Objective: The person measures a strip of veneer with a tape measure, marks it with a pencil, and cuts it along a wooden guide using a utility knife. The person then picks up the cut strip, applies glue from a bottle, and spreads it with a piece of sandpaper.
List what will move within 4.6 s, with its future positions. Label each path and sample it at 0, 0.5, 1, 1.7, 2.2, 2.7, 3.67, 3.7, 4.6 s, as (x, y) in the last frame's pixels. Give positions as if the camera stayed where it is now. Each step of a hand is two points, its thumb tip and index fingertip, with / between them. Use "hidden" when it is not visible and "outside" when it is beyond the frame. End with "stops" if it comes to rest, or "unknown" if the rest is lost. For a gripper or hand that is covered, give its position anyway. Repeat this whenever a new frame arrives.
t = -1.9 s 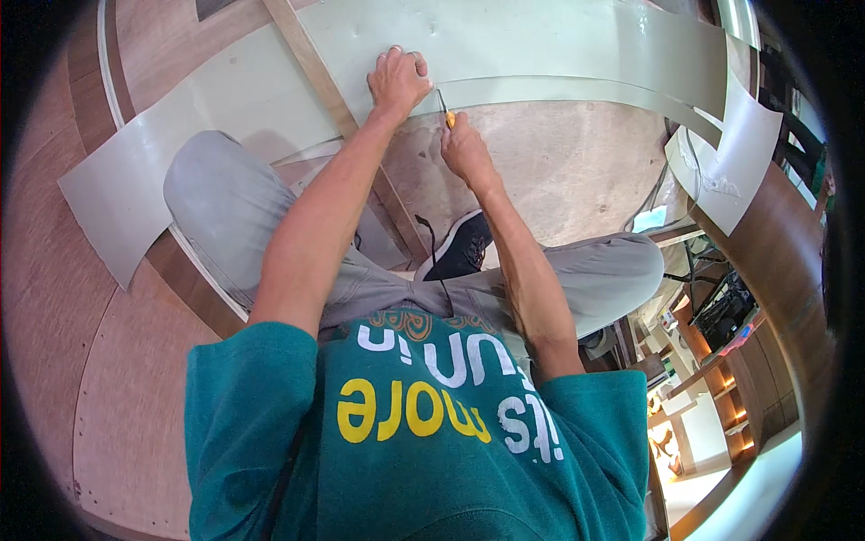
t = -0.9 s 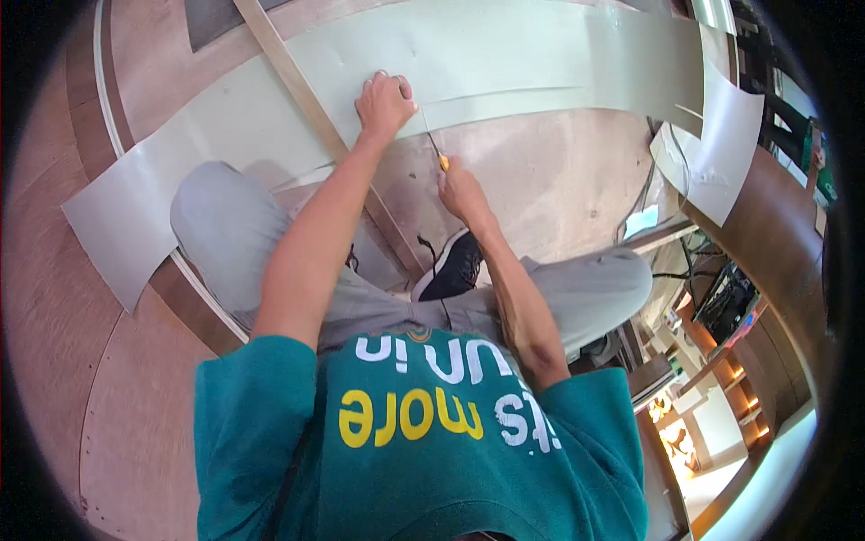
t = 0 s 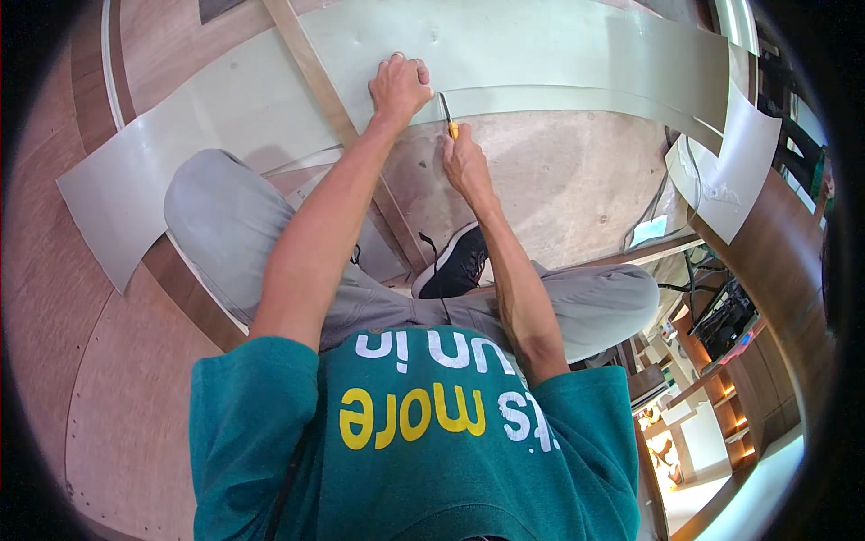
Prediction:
yellow utility knife: (453, 128) (453, 128) (454, 129) (453, 129) (454, 136) (456, 157) (465, 105) (466, 103) (449, 135)
narrow cream veneer strip: (595, 99) (595, 99) (595, 99) (595, 99) (595, 99) (595, 99) (607, 123) (607, 124) (584, 91)
left hand: (429, 93)/(421, 82) (428, 91)/(422, 82) (424, 89)/(424, 82) (425, 90)/(425, 83) (425, 90)/(425, 84) (424, 89)/(425, 81) (422, 117)/(428, 103) stops
right hand: (448, 136)/(458, 136) (444, 136)/(457, 137) (448, 136)/(459, 138) (446, 139)/(459, 134) (448, 145)/(460, 141) (450, 163)/(462, 159) (459, 113)/(469, 102) (460, 111)/(469, 100) (438, 137)/(450, 134)

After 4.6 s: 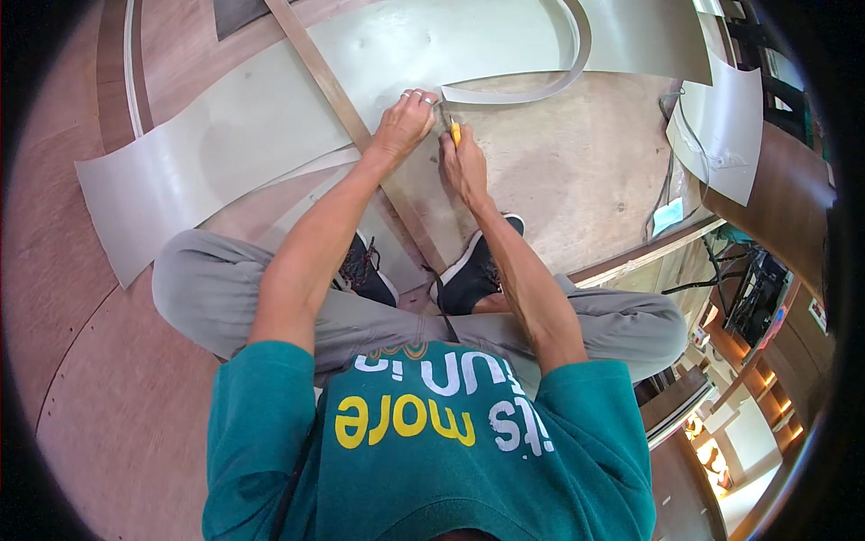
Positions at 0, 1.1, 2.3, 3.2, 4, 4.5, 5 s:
yellow utility knife: (456, 133) (449, 112) (536, 74) hidden (616, 214) stops
narrow cream veneer strip: (573, 73) (573, 73) (585, 38) (641, 44) (547, 133) stops
left hand: (430, 111)/(431, 98) (425, 111)/(427, 95) (471, 89)/(448, 51) (616, 94)/(607, 96) (431, 135)/(420, 137) (433, 141)/(421, 144) (444, 143)/(431, 140)
right hand: (446, 135)/(456, 133) (441, 123)/(452, 119) (508, 76)/(513, 80) unknown

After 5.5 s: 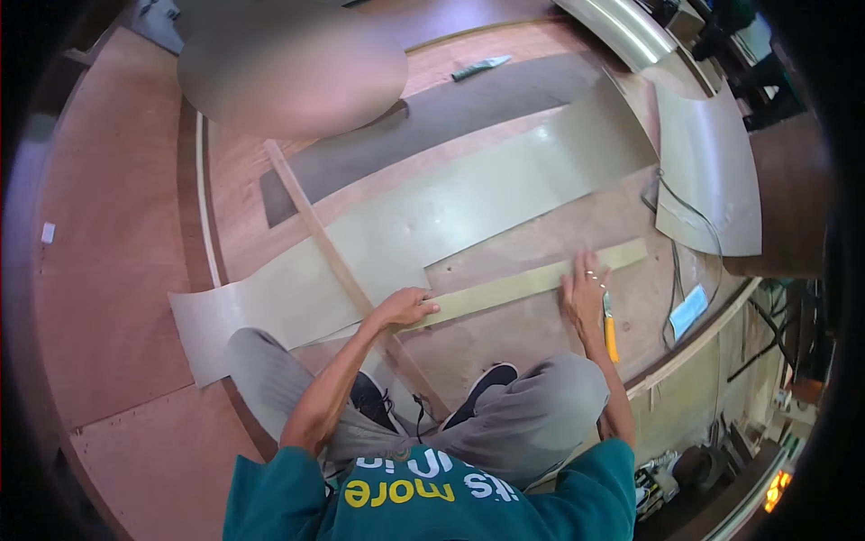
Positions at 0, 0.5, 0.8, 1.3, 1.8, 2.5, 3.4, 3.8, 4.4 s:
narrow cream veneer strip: (520, 285) (592, 241) (550, 169) (605, 114) (544, 28) (579, 4) outside hidden outside
left hand: (441, 308)/(435, 305) (370, 215)/(371, 219) (457, 116)/(483, 108) outside outside outside (324, 381)/(327, 367) unknown
right hand: (551, 281)/(565, 254) (537, 240)/(548, 230) (581, 189)/(586, 184) (596, 161)/(590, 170) (580, 93)/(576, 114) (652, 67)/(655, 94) outside unknown

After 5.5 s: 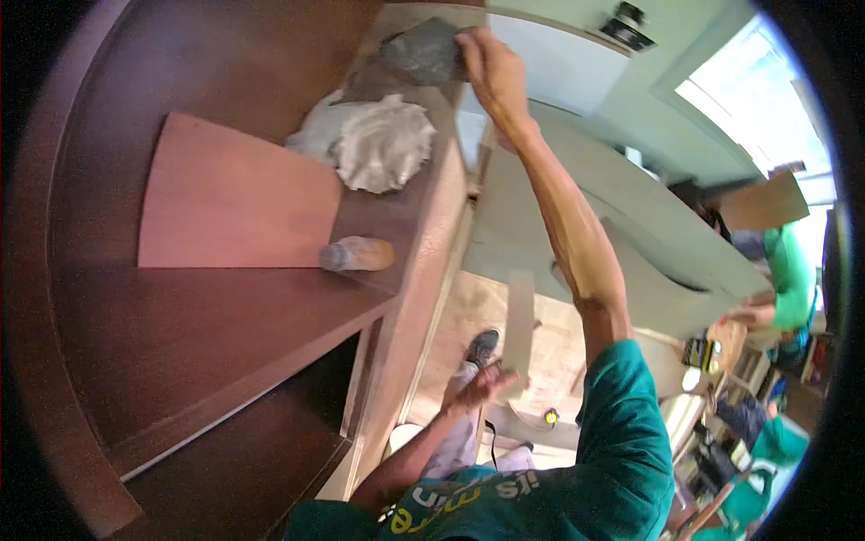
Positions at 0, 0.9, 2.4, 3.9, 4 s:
narrow cream veneer strip: (518, 338) (579, 465) (543, 473) (562, 475) (568, 472)
folded gray sandpaper: (426, 51) (621, 495) (632, 500) (594, 510) (589, 514)
left hand: (516, 378)/(524, 365) (604, 455)/(606, 445) (555, 492)/(570, 474) (577, 476)/(581, 458) (573, 476)/(576, 458)
right hand: (471, 43)/(468, 38) (604, 470)/(611, 466) (594, 474)/(616, 462) (560, 488)/(577, 480) (556, 487)/(573, 480)

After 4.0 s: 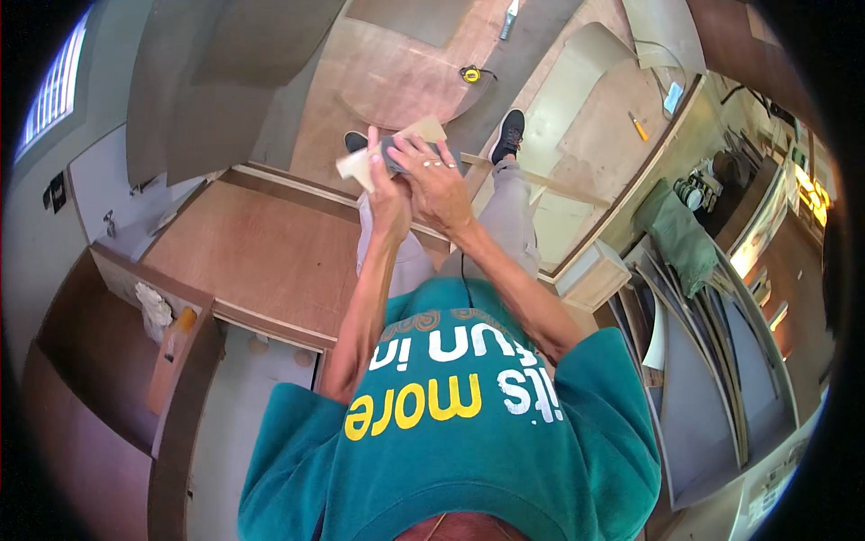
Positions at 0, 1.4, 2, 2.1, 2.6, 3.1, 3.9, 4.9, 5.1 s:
narrow cream veneer strip: (381, 151) (422, 145) (431, 118) (436, 111) outside hidden hidden (286, 15) outside
folded gray sandpaper: (412, 156) (446, 164) (531, 103) (495, 49) outside outside (547, 2) outside outside
left hand: (372, 153)/(377, 128) (387, 163)/(409, 144) (380, 126)/(392, 117) (401, 92)/(427, 97) (543, 30)/outside unknown
right hand: (407, 171)/(396, 143) (421, 174)/(413, 152) (515, 89)/(502, 62) (516, 67)/(503, 35) outside (613, 1)/outside outside outside (664, 59)/outside

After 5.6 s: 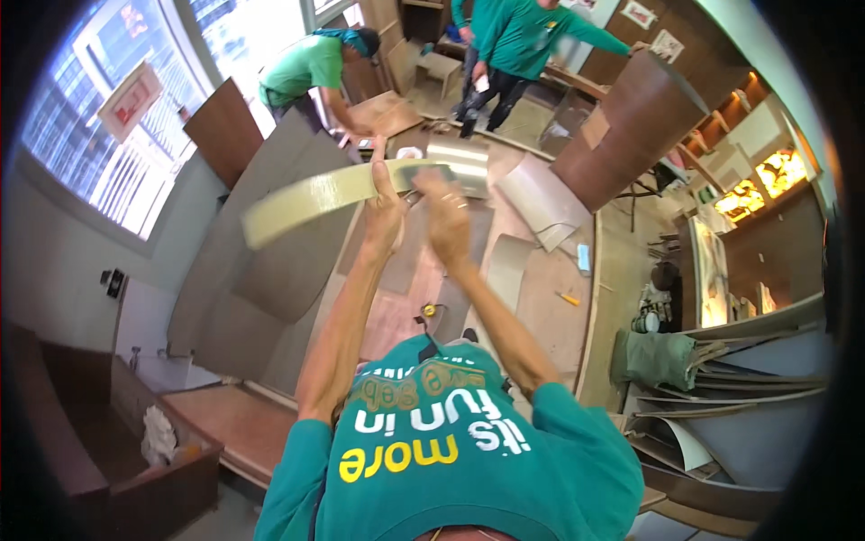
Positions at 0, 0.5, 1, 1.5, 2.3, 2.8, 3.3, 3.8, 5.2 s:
narrow cream veneer strip: (338, 188) (340, 183) (354, 196) (340, 191) (343, 198) (350, 187) (337, 235) (340, 242) (331, 252)
folded gray sandpaper: (432, 180) (414, 206) (418, 200) (450, 200) (402, 235) (407, 218) (399, 201) (402, 210) (386, 234)
left hand: (387, 165)/(380, 140) (327, 168)/(344, 147) (343, 184)/(365, 171) (344, 185)/(359, 164) (353, 194)/(368, 176) (315, 190)/(328, 170) (349, 210)/(363, 194) (358, 212)/(370, 196) (353, 221)/(357, 208)
right hand: (439, 201)/(431, 187) (425, 210)/(421, 202) (424, 204)/(419, 192) (456, 198)/(447, 186) (414, 229)/(409, 217) (406, 215)/(407, 188) (407, 214)/(399, 196) (394, 218)/(386, 213) (383, 243)/(376, 225)

